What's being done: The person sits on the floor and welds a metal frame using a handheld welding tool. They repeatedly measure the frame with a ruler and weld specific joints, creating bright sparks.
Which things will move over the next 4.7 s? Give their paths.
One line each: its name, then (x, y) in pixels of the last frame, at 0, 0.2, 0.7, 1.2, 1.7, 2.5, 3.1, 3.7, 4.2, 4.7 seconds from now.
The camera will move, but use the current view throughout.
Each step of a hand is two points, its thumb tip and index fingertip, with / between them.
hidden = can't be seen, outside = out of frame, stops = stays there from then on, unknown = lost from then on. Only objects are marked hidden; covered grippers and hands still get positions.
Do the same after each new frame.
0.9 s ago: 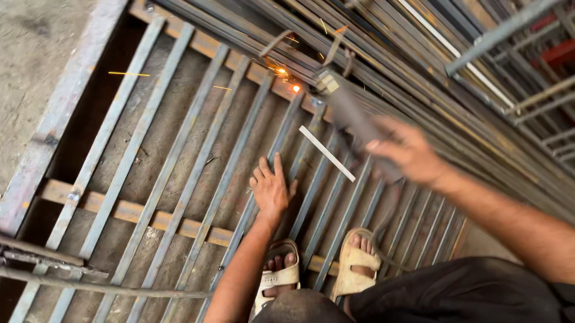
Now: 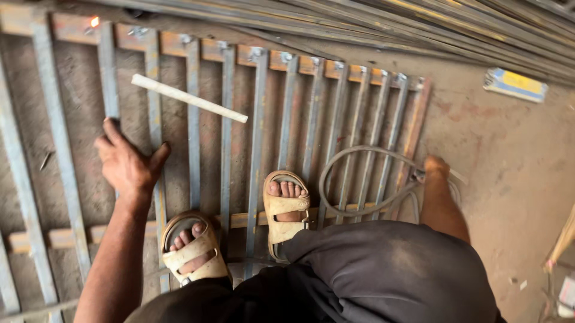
white metal ruler: (190, 99) (190, 99) (192, 96) (187, 55) (158, 51) (165, 53) (180, 86) (178, 59) (173, 59) (179, 58)
welding electrode holder with cable: (426, 174) hidden hidden hidden hidden hidden (400, 154) hidden hidden hidden
left hand: (168, 150)/(107, 121) (170, 147)/(112, 119) (149, 128)/(58, 104) (163, 130)/(93, 107) (166, 135)/(98, 112) (164, 136)/(94, 113) (149, 138)/(76, 116) (158, 140)/(81, 113) (164, 142)/(90, 116) (165, 144)/(93, 116)
right hand: (417, 163)/(426, 160) (424, 127)/(435, 118) (243, 114)/(246, 101) (250, 74)/(252, 72) (221, 57)/(220, 55) (220, 63)/(219, 64) (265, 96)/(272, 91) (216, 74)/(217, 73) (216, 66)/(215, 63) (222, 67)/(222, 65)

